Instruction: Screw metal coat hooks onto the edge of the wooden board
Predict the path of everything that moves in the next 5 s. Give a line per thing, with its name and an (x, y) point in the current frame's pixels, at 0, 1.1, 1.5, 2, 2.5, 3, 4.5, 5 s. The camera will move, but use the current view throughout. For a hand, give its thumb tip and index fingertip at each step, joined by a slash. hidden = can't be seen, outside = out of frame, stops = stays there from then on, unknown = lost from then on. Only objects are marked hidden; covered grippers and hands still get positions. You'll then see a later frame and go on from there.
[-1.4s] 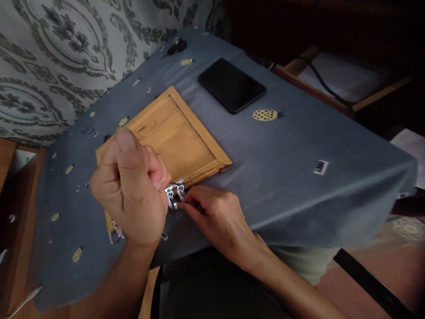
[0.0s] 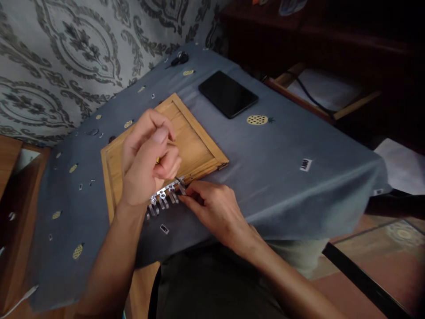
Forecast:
yellow-handled screwdriver: (158, 162) (153, 153) (144, 164) (125, 186) (139, 191) hidden (173, 172) (169, 177)
left hand: (178, 119)/(170, 146) (154, 102)/(161, 142) (178, 124)/(180, 164) (122, 134)/(139, 172) (134, 152)/(158, 181) (146, 162)/(174, 188) (180, 104)/(173, 143) (166, 112)/(163, 144)

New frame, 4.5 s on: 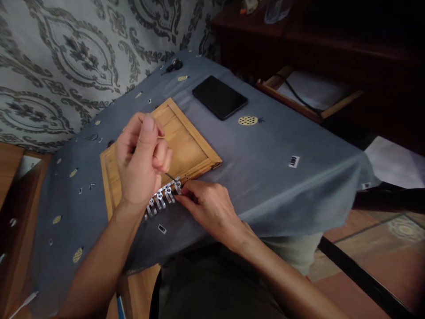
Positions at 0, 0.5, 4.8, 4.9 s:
yellow-handled screwdriver: (162, 170) (158, 172) (127, 179) (127, 179)
silver metal coat hook: (92, 137) (92, 137) (88, 157) (94, 174)
left hand: (164, 109)/(162, 143) (150, 116)/(152, 144) (85, 162)/(88, 164) (85, 180)/(91, 179)

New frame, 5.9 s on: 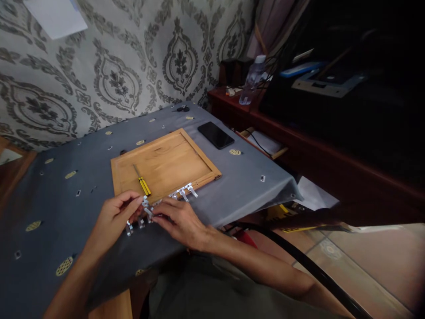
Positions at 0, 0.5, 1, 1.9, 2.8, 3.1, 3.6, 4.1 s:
silver metal coat hook: (147, 207) (210, 181) (201, 184) stops
left hand: (145, 197)/(143, 208) (180, 182)/(185, 185) (180, 183)/(191, 187) (183, 182)/(193, 184) (183, 185)/(197, 188) (184, 186)/(198, 187) (183, 182)/(199, 182) (190, 184)/(201, 181)
right hand: (151, 217)/(149, 217) (209, 187)/(210, 193) (204, 189)/(205, 196) (202, 191)/(204, 197) (202, 191)/(203, 197) (204, 191)/(204, 197) (206, 188)/(203, 195) (206, 187)/(203, 197)

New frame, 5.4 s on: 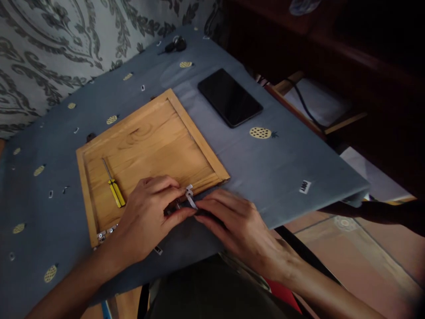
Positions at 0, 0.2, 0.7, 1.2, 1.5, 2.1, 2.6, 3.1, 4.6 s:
right hand: (198, 211)/(192, 209) (197, 210)/(192, 211) (199, 208)/(192, 214) (198, 208)/(192, 213) (198, 208)/(193, 214) (213, 203)/(191, 192) (208, 204)/(189, 194) (205, 205)/(186, 197) (201, 204)/(187, 197)

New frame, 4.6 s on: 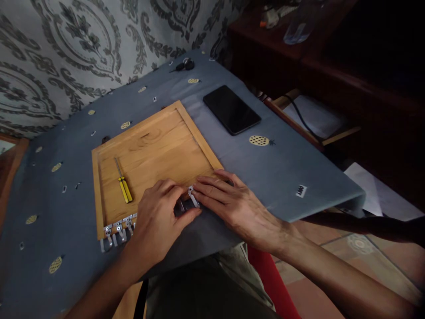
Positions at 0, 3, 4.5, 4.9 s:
small metal screw: hidden (66, 180) (188, 189) (187, 189)
left hand: (193, 205)/(189, 197) (198, 205)/(190, 183) (195, 204)/(189, 196) (196, 203)/(190, 196)
right hand: (203, 202)/(190, 195) (61, 186)/(67, 181) (191, 188)/(187, 192) (190, 188)/(185, 193)

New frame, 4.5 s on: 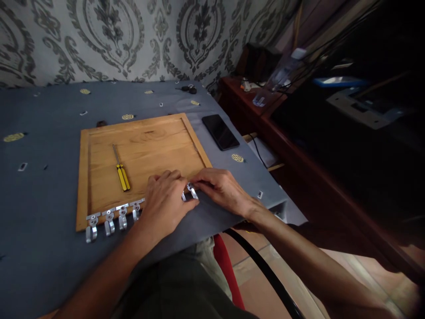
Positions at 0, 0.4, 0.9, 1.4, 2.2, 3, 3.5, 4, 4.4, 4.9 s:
yellow-handled screwdriver: (122, 171) (122, 171) (122, 171) (122, 171) (122, 171) (122, 171) (122, 171) (121, 168) (120, 165) (223, 157)
left hand: (193, 197)/(187, 191) (193, 197)/(188, 190) (193, 196)/(187, 192) (194, 197)/(186, 192) (194, 197)/(186, 192) (193, 196)/(186, 194) (195, 198)/(187, 192) (197, 200)/(192, 177) (195, 199)/(189, 188) (194, 199)/(186, 193)
right hand: (194, 183)/(188, 186) (193, 182)/(186, 187) (192, 183)/(187, 188) (191, 183)/(187, 189) (193, 188)/(185, 190) (192, 187)/(186, 184) (194, 180)/(190, 176) unknown

